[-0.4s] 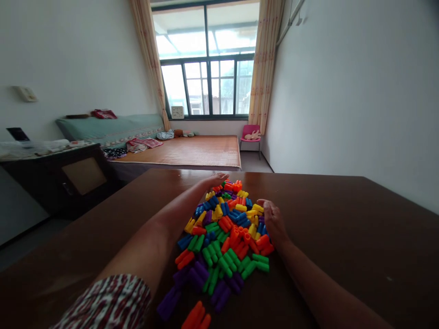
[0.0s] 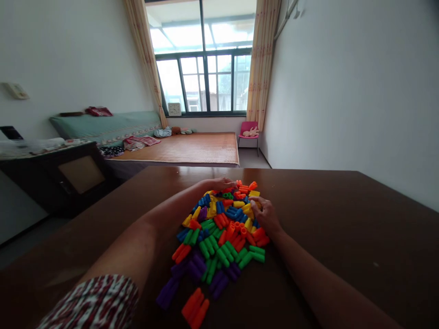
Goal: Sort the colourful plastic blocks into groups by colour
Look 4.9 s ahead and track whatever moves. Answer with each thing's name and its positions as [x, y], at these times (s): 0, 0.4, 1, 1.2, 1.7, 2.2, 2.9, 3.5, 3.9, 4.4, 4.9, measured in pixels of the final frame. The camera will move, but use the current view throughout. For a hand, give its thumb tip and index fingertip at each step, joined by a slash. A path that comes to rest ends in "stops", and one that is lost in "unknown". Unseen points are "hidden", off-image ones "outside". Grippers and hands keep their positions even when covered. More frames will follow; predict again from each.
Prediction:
pile of colourful plastic blocks: [221, 233] [224, 237] [231, 224] [234, 226] [231, 221] [231, 224] [227, 228] stops
yellow plastic block: hidden hidden hidden hidden hidden hidden [260, 205] [266, 209] [296, 210] [283, 196] [286, 185]
left hand: [237, 184]/[237, 191] [201, 247]/[212, 226] [231, 267]/[234, 235] [241, 233]/[245, 215] [182, 201]/[187, 200] [196, 210]/[201, 206] [190, 199]/[194, 202] [192, 202]/[197, 201] stops
right hand: [252, 202]/[248, 199] [263, 197]/[256, 197] [260, 198]/[253, 199] [267, 191]/[256, 190] [282, 190]/[277, 189] [260, 189]/[259, 187] [289, 210]/[283, 205] [269, 216]/[268, 204] [299, 216]/[290, 205] [287, 200]/[286, 197] [277, 183]/[275, 182]

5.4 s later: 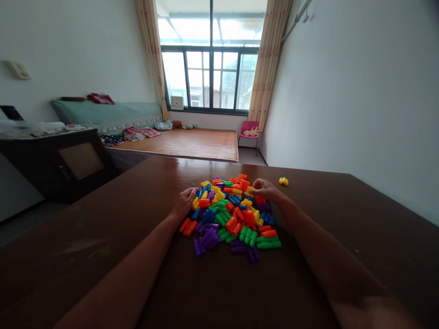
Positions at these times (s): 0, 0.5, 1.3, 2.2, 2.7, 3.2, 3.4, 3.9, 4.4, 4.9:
yellow plastic block: [251, 190] [259, 187] [305, 182] [292, 183] [290, 183] [289, 183] [288, 182] [294, 183] stops
yellow plastic block: hidden hidden hidden hidden hidden hidden hidden hidden [263, 175] [275, 185]
right hand: [249, 192]/[254, 190] [257, 183]/[257, 181] [302, 177]/[306, 180] [294, 185]/[291, 180] [288, 186]/[283, 182] [297, 185]/[292, 183] [290, 183]/[284, 179] [266, 187]/[262, 183] [264, 180]/[264, 176] [272, 185]/[275, 182]

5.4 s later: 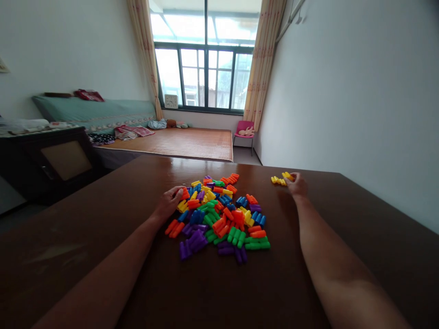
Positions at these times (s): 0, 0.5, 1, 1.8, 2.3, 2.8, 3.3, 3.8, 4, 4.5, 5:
yellow plastic block: [287, 176] [276, 178] stops
yellow plastic block: [227, 193] [227, 193] [227, 193] [219, 191] [215, 195] [225, 197] [283, 194] [266, 193] [270, 194] [277, 187] [278, 188]
left hand: [184, 190]/[186, 189] [183, 190]/[186, 189] [183, 191]/[186, 189] [198, 193]/[202, 188] [194, 196]/[199, 196] stops
right hand: [285, 176]/[291, 175] [272, 179]/[278, 175] [267, 173]/[267, 169] [218, 185]/[216, 187] [217, 193]/[215, 189] [225, 200]/[220, 196] [276, 190]/[280, 188] [271, 196]/[266, 188] [274, 198]/[272, 192] [280, 192]/[282, 189] [246, 211]/[238, 200]

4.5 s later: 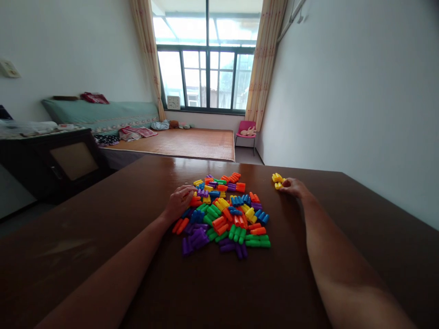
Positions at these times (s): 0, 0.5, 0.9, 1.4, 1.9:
yellow plastic block: [223, 203] [223, 203] [223, 203] [226, 199] [295, 192]
right hand: [281, 191]/[284, 188] [248, 208]/[240, 199] [234, 187]/[231, 184] [226, 205]/[222, 199] [285, 188]/[291, 188]

